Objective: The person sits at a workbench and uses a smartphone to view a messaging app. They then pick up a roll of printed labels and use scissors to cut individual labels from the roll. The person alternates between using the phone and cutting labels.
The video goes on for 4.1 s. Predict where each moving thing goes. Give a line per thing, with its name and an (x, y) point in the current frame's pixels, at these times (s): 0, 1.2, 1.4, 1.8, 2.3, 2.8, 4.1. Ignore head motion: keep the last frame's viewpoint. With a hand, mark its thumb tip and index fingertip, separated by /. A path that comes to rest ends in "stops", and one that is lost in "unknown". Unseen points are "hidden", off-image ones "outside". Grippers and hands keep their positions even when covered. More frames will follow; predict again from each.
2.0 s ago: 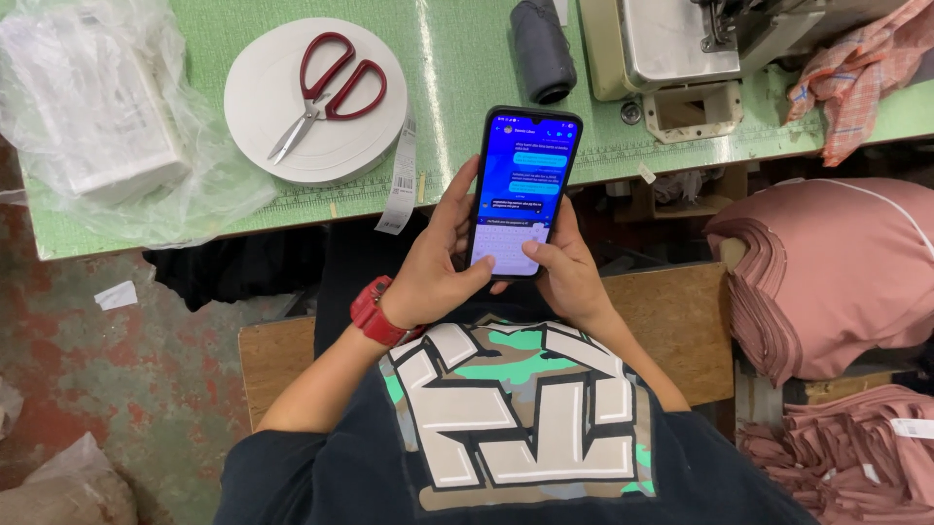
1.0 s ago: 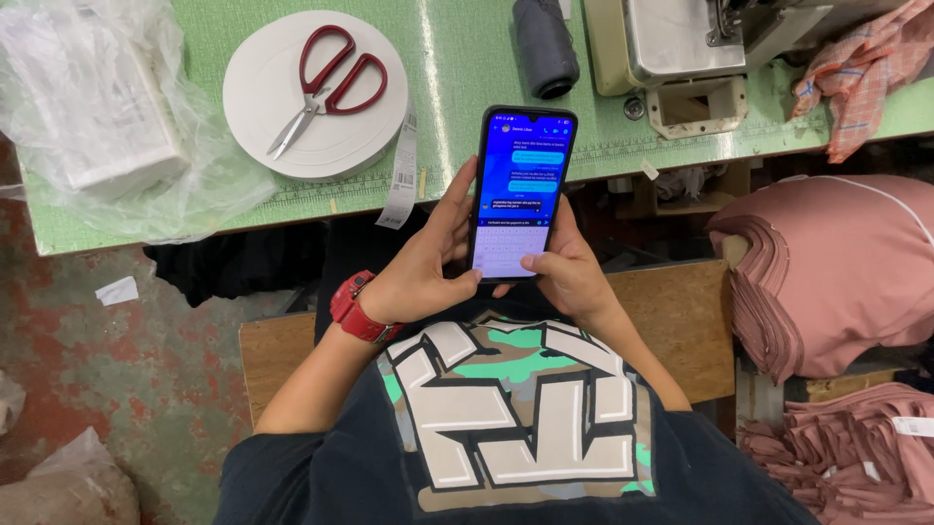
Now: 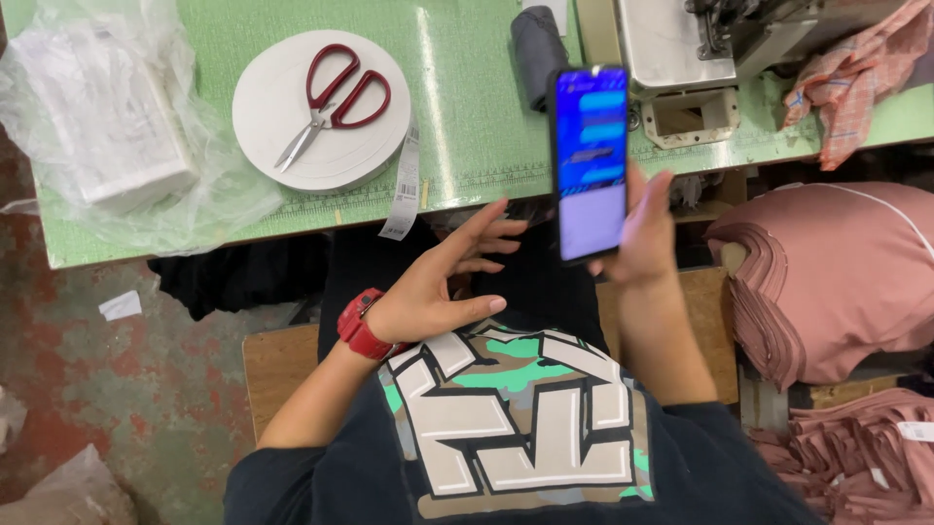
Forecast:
black smartphone: (591, 163) (491, 197) (491, 200) (495, 202) (496, 202) (500, 204) (504, 204)
left hand: (501, 305)/(500, 201) (484, 262)/(450, 168) (479, 269)/(440, 165) (477, 274)/(443, 171) (473, 272)/(444, 170) (478, 274)/(449, 170) (478, 266)/(452, 174)
right hand: (675, 168)/(592, 159) (523, 248)/(518, 179) (522, 271)/(518, 180) (521, 276)/(522, 187) (527, 273)/(523, 185) (532, 272)/(527, 185) (518, 280)/(532, 189)

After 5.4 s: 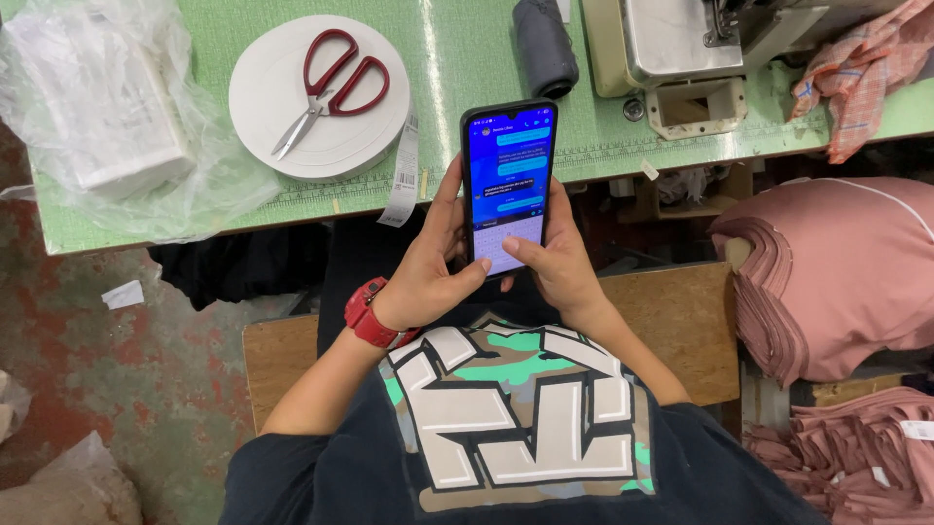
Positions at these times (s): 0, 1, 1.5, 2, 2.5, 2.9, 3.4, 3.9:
black smartphone: (508, 187) (501, 190) (503, 190) (504, 192) (510, 192) (513, 190) (513, 188) (508, 165)
left hand: (490, 263)/(459, 159) (476, 255)/(450, 157) (478, 263)/(451, 160) (479, 273)/(452, 157) (484, 285)/(457, 158) (483, 285)/(459, 158) (492, 285)/(464, 162) (508, 309)/(469, 164)
right hand: (505, 246)/(529, 177) (512, 270)/(531, 177) (520, 262)/(528, 177) (524, 270)/(529, 178) (528, 275)/(531, 177) (529, 254)/(530, 178) (545, 223)/(523, 185) (480, 237)/(548, 142)

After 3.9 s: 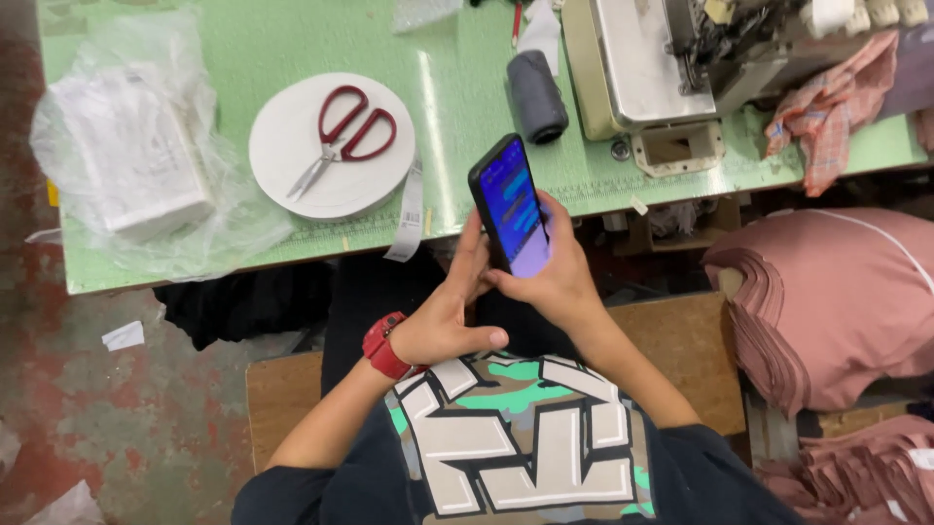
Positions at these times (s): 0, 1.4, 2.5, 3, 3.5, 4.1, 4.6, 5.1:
black smartphone: (511, 206) (594, 118) (594, 118) hidden hidden hidden hidden hidden
red-handled scissors: (339, 143) (325, 152) (502, 333) (488, 328) (482, 326) (487, 266) (483, 285) (491, 307)
cut white labels: hidden hidden hidden hidden hidden (435, 330) (439, 304) (422, 327)
left hand: (513, 339)/(473, 204) (412, 238)/(397, 222) (414, 322)/(424, 289) (430, 325)/(433, 284) (427, 324)/(434, 283) (441, 323)/(446, 282) (443, 292)/(436, 245) (424, 300)/(429, 250)
right hand: (484, 271)/(544, 183) (381, 125)/(344, 108) (508, 356)/(495, 329) (498, 354)/(486, 336) (493, 352)/(483, 334) (473, 316)/(474, 290) (453, 320)/(469, 295) (491, 328)/(489, 310)

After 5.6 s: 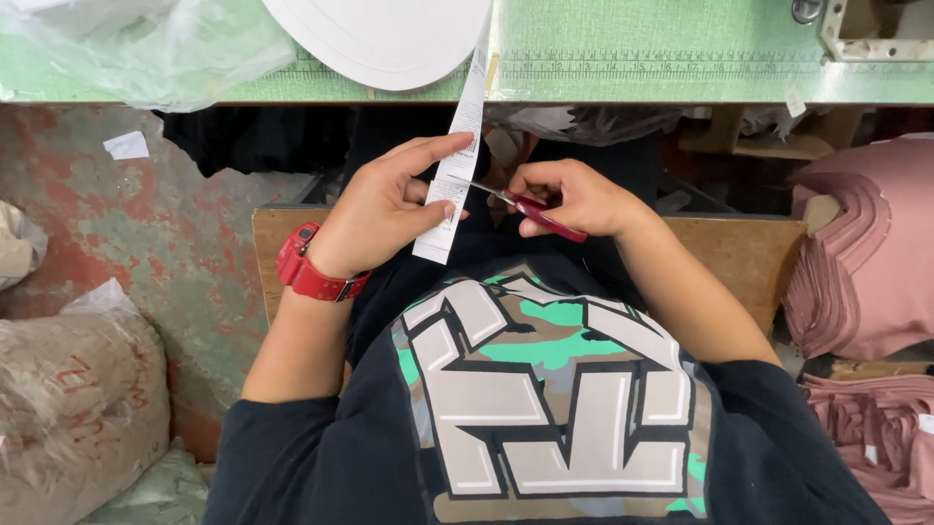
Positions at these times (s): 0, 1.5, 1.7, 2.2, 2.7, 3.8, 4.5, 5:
red-handled scissors: (527, 207) (550, 171) (546, 176) (555, 193) (537, 174) stops
cut white labels: (432, 241) (488, 182) (493, 181) (447, 193) (448, 196) (454, 182) stops
left hand: (444, 208)/(467, 137) (494, 174)/(501, 116) (495, 163)/(503, 112) (455, 174)/(472, 111) (452, 174)/(468, 109) (451, 178)/(469, 114) stops
right hand: (514, 233)/(512, 209) (502, 201)/(530, 174) (502, 197)/(526, 174) (552, 216)/(544, 203) (528, 204)/(525, 181) (530, 205)/(535, 184) (524, 197)/(531, 180) (520, 197)/(528, 179)

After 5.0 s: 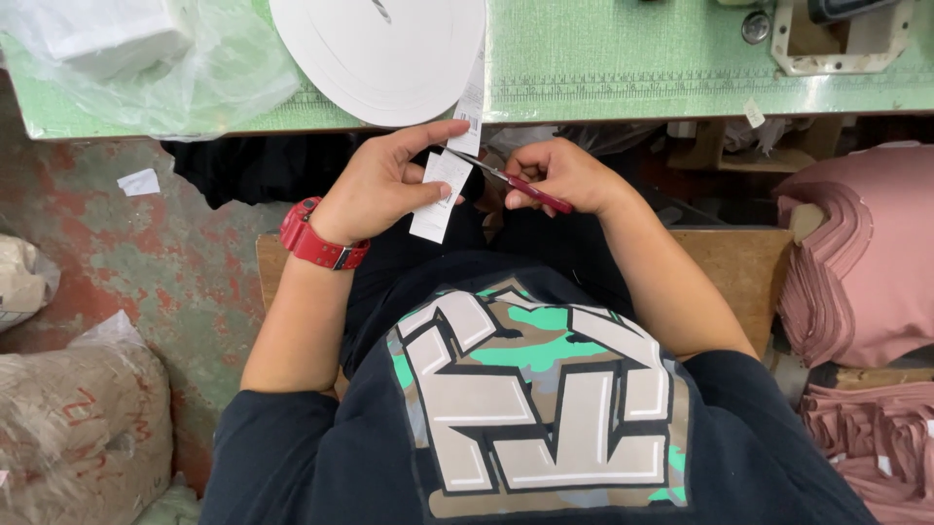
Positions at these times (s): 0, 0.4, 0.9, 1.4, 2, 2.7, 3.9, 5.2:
red-handled scissors: (515, 182) (608, 187) (673, 179) outside (550, 136) (606, 235) (581, 178) (551, 247)
white roll of printed labels: (379, 36) (379, 36) (379, 36) outside outside outside (439, 87) (424, 136)
cut white labels: (438, 197) (474, 187) hidden hidden hidden hidden hidden hidden
left hand: (436, 196)/(453, 133) (474, 181)/(500, 132) (578, 151)/(601, 137) (461, 72)/(444, 32) outside outside (440, 153)/(456, 149) (472, 227)/(489, 178)
right hand: (503, 209)/(511, 193) (578, 216)/(586, 190) (629, 185)/(652, 167) outside (550, 152)/(566, 131) (587, 235)/(602, 226) (523, 202)/(548, 176) (558, 286)/(546, 258)

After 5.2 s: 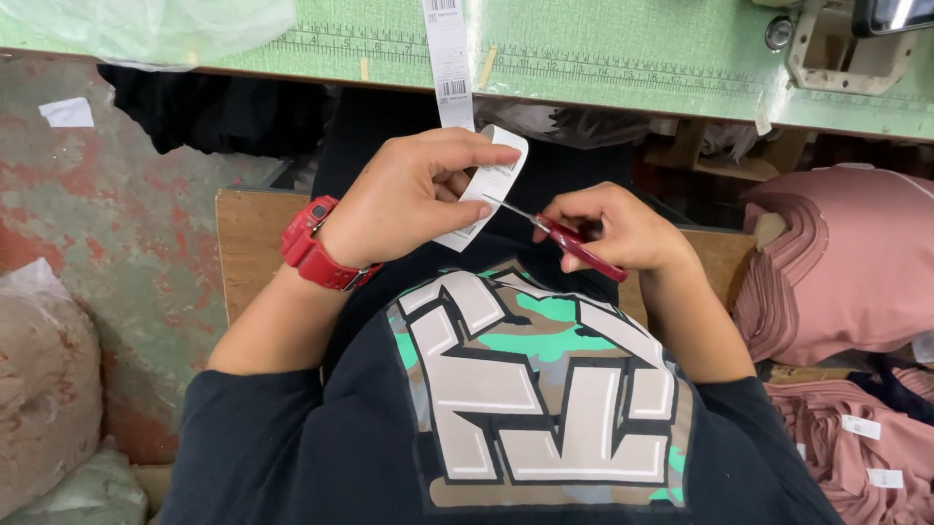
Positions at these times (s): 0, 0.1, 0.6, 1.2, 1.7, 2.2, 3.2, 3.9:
red-handled scissors: (555, 232) (553, 231) (552, 231) (594, 145) (542, 200) (561, 239) (568, 209) (538, 199)
cut white labels: hidden hidden (466, 226) (484, 219) (494, 214) (441, 241) (464, 223) (480, 217)
left hand: (482, 203)/(508, 152) (481, 207)/(512, 157) (479, 210)/(509, 160) (500, 204)/(523, 130) (494, 182)/(507, 143) (461, 202)/(487, 151) (465, 214)/(496, 163) (478, 201)/(495, 134)
right hand: (561, 272)/(546, 242) (556, 270)/(545, 242) (547, 264)/(542, 239) (524, 183)/(550, 163) (500, 210)/(521, 191) (555, 263)/(544, 246) (538, 255)/(544, 234) (490, 216)/(512, 195)

